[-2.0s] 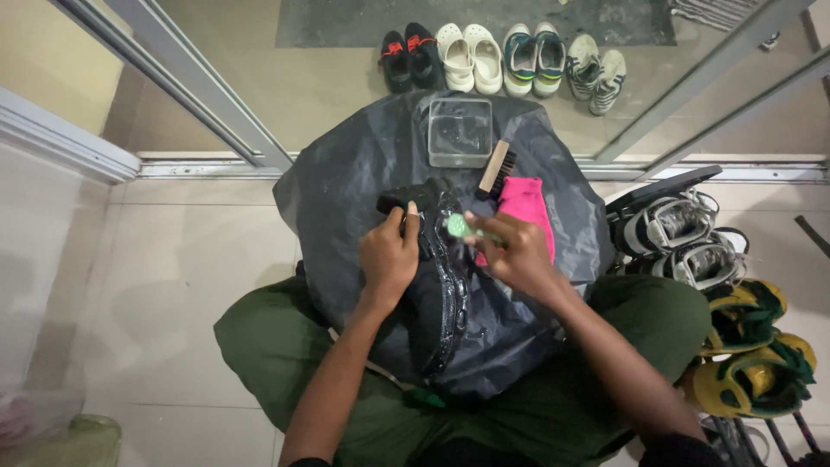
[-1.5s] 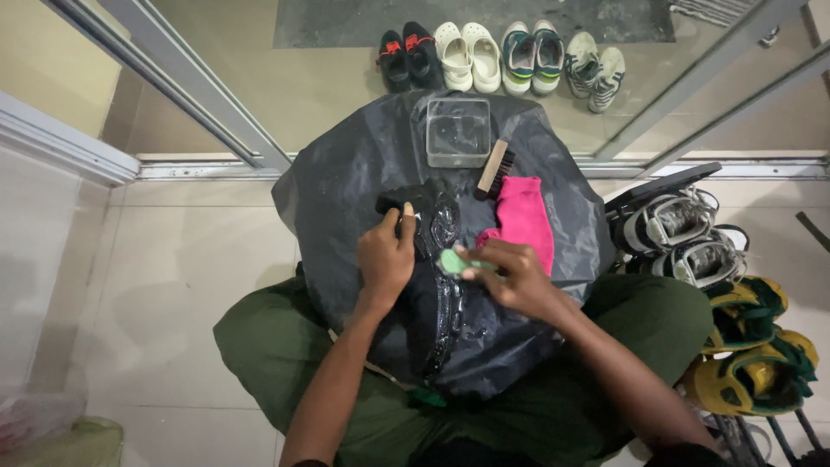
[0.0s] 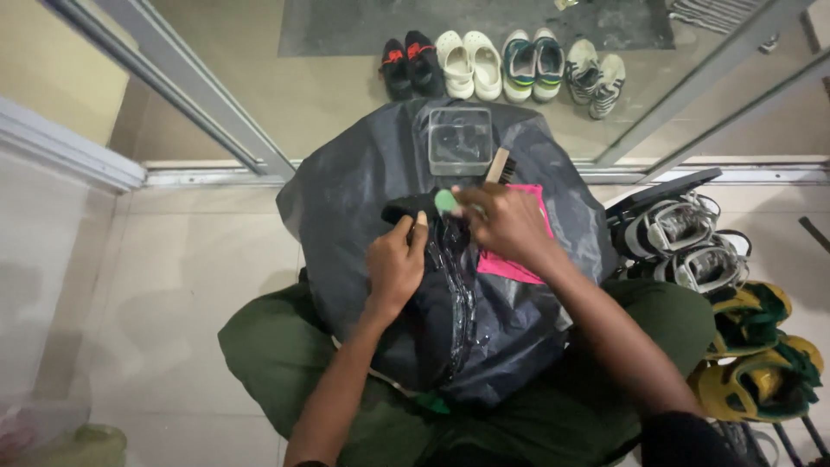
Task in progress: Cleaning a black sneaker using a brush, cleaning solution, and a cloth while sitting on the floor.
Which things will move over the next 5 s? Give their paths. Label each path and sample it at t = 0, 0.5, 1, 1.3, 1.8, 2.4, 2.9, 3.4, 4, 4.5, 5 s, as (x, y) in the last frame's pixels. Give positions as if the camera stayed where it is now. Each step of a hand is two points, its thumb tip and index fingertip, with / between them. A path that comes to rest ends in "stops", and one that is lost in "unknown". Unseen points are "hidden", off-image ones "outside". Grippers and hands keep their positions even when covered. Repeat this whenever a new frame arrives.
black sneaker: (438, 285) (444, 248) (439, 234) (435, 248) (440, 250) (439, 252) (439, 247) (432, 234) (447, 246) (456, 282) (459, 300)
green plastic brush: (460, 205) (458, 139) (536, 171) (531, 230) (493, 258) (491, 272) (505, 244) (477, 259) (509, 219) (511, 268) (512, 261)
left hand: (420, 220)/(415, 246) (450, 236)/(426, 248) (426, 211)/(423, 222) (452, 220)/(418, 241) (453, 217)/(419, 248) (456, 223)/(421, 253) (436, 213)/(408, 249) (422, 196)/(404, 242) (448, 215)/(421, 252) (456, 260)/(412, 282) (455, 279)/(412, 296)
right hand: (465, 213)/(462, 203) (463, 149)/(475, 144) (529, 180)/(529, 167) (524, 245)/(522, 227) (490, 265)/(493, 255) (488, 277)/(485, 261) (510, 249)/(519, 250) (480, 268)/(480, 262) (505, 227)/(508, 217) (506, 279)/(501, 262) (509, 274)/(516, 265)

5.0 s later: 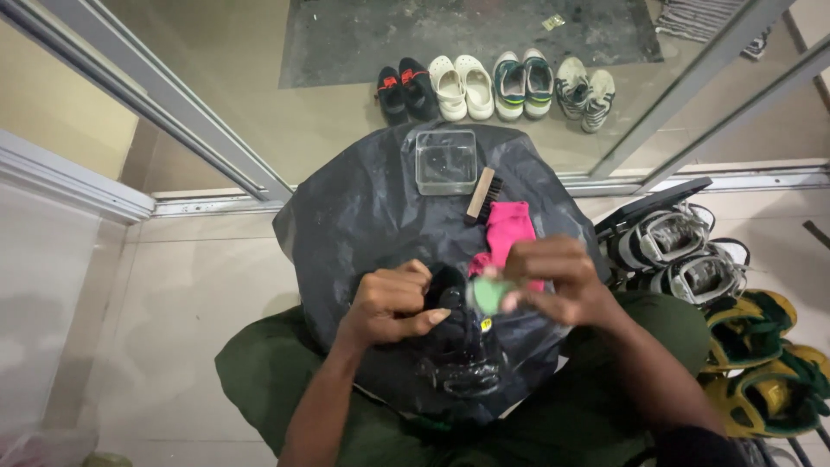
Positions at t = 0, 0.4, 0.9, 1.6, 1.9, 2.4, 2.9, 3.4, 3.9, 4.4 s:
black sneaker: (451, 331) (441, 331) (443, 333) (458, 334) (470, 332) (446, 334) (435, 333) (431, 318) (418, 307) (405, 295)
green plastic brush: (503, 291) (501, 327) (498, 344) (500, 282) (519, 266) (500, 271) (481, 367) (466, 383) (464, 386) (469, 326)
left hand: (447, 310)/(405, 326) (430, 305)/(391, 319) (435, 310)/(394, 320) (446, 323)/(410, 324) (451, 295)/(435, 318) (426, 281)/(429, 316) (420, 279)/(421, 317) (411, 297)/(399, 328) (384, 282)/(384, 302) (353, 270)/(374, 288)
right hand: (501, 305)/(508, 295) (504, 337)/(520, 327) (498, 351)/(507, 339) (485, 320)/(470, 294) (492, 311)/(483, 279) (498, 331)/(484, 257) (480, 374)/(494, 366) (472, 381)/(466, 369) (475, 386)/(465, 376) (479, 327)/(483, 331)

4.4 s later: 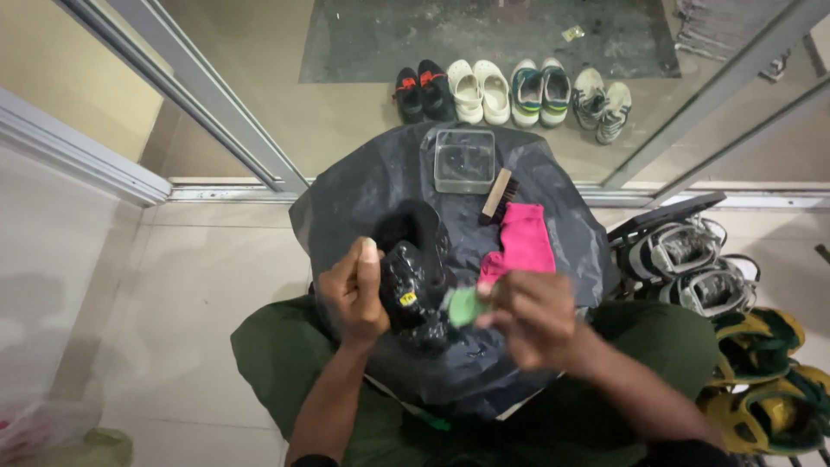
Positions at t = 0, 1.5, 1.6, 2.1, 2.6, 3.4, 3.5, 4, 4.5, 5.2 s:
black sneaker: (415, 275) (419, 279) (418, 277) (420, 271) (417, 268) (411, 261) (409, 262) (419, 264) (443, 258) (436, 259)
green plastic brush: (476, 306) (477, 271) (476, 283) (481, 301) (476, 343) (473, 330) (467, 290) (496, 202) (523, 157) (532, 182)
pink cloth: (523, 246) (523, 246) (523, 246) (523, 246) (523, 246) (523, 246) (523, 246) (523, 246) (523, 246) (515, 283)
left hand: (366, 248)/(384, 268) (348, 257)/(368, 290) (355, 260)/(373, 292) (354, 267)/(379, 281) (362, 266)/(369, 288) (391, 264)/(385, 275) (389, 254)/(388, 278) (408, 268)/(402, 279) (475, 331)/(451, 327) (470, 322)/(445, 321)
right hand: (486, 307)/(489, 312) (471, 276)/(477, 266) (469, 290)/(470, 278) (468, 314)/(474, 305) (471, 352)/(476, 342) (478, 337)/(472, 320) (474, 295)/(476, 286) (509, 218)/(512, 212) (529, 175)/(536, 160) (516, 237)/(530, 229)

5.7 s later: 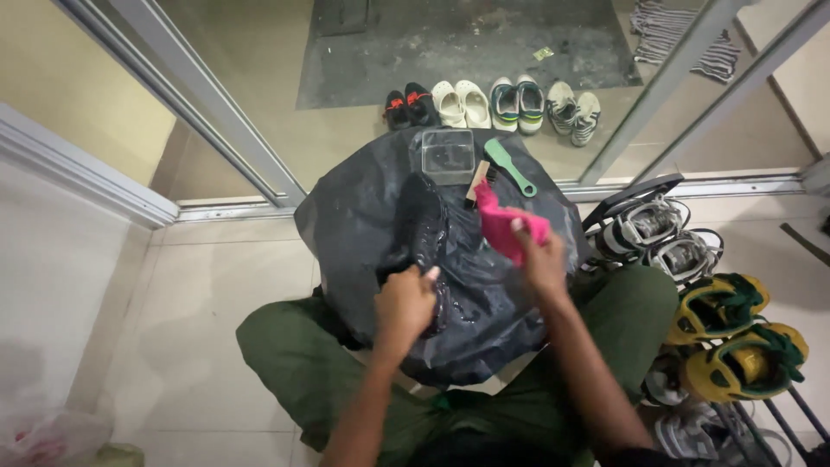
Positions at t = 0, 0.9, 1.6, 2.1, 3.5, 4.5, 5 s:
black sneaker: (420, 246) (427, 251) (438, 233) (441, 257) (439, 268) (429, 208) (417, 164)
pink cloth: (507, 227) (444, 230) (443, 270) (459, 211) (472, 194) (476, 224) (488, 255)
left hand: (433, 277)/(420, 290) (424, 275)/(420, 308) (423, 268)/(422, 293) (435, 287)/(430, 300) (420, 288)/(416, 317) (396, 253)/(410, 282) (393, 201)/(411, 231)
right hand: (507, 219)/(508, 220) (445, 276)/(443, 236) (451, 348)/(443, 309) (475, 253)/(469, 207) (481, 247)/(452, 216) (479, 231)/(477, 221) (495, 261)/(496, 250)

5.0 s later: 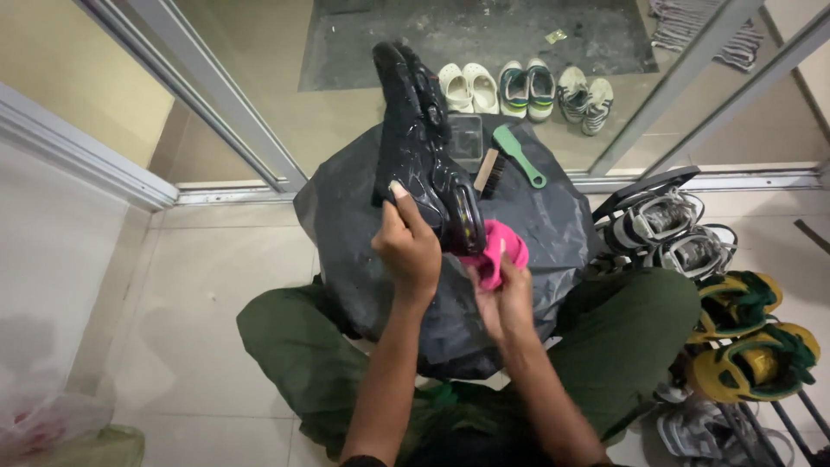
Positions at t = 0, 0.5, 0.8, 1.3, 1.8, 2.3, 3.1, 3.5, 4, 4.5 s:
black sneaker: (421, 153) (419, 153) (423, 163) (416, 167) (447, 199) (440, 204) (437, 212) (442, 219) (435, 209) (444, 182)
pink cloth: (497, 253) (479, 254) (452, 226) (445, 257) (473, 216) (466, 219) (470, 209) (494, 194) (464, 213) (434, 286)
left hand: (396, 192)/(415, 224) (413, 186)/(423, 218) (428, 207)/(429, 234) (413, 198)/(417, 226) (443, 222)/(436, 254) (433, 232)/(422, 261) (422, 235)/(404, 261) (425, 249)/(405, 273) (422, 234)/(407, 260) (427, 214)/(415, 237)
right hand: (502, 253)/(502, 241) (462, 268)/(470, 232) (464, 213)/(454, 184) (444, 271)/(440, 250) (472, 197)/(477, 181) (471, 230)/(464, 209) (467, 224)/(467, 201) (495, 166)/(497, 153) (468, 226)/(463, 210) (440, 306)/(420, 287)

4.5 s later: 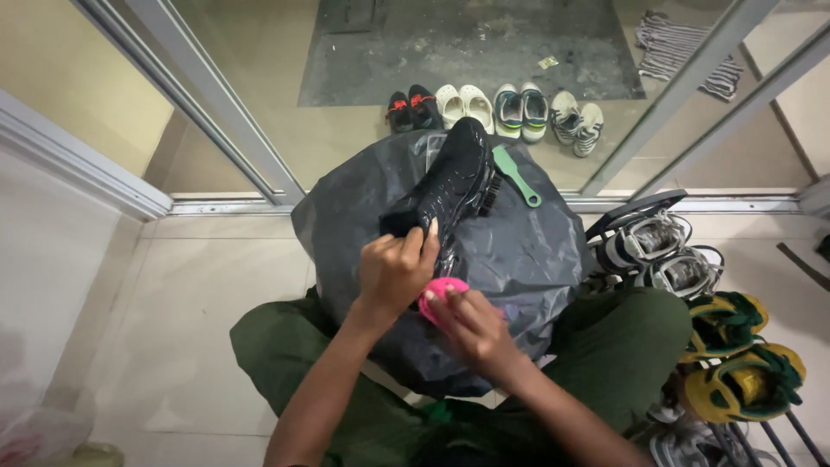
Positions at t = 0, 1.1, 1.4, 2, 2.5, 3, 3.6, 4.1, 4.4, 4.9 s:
black sneaker: (447, 197) (463, 242) (463, 216) (459, 226) (447, 239) (458, 235) (476, 203) (432, 173) (418, 168) (415, 176)
pink cloth: (444, 297) (478, 302) (478, 302) (478, 302) (478, 302) (478, 302) (478, 302) (478, 302) (475, 273) (498, 234)
left hand: (430, 228)/(418, 250) (433, 259)/(415, 254) (358, 244)/(312, 226) (384, 190)/(372, 189) (402, 196)/(411, 185) (437, 177)/(441, 164) (442, 317)/(391, 233) (431, 224)/(348, 195) (382, 201)/(330, 179) (358, 201)/(337, 193)
right hand: (441, 318)/(422, 299) (534, 184)/(524, 173) (560, 186)/(563, 176) (507, 268)/(531, 269) (515, 204)/(519, 181) (496, 188)/(494, 168) (536, 181)/(547, 175) (488, 196)/(527, 172) (482, 237)/(500, 218) (544, 216)/(549, 210)

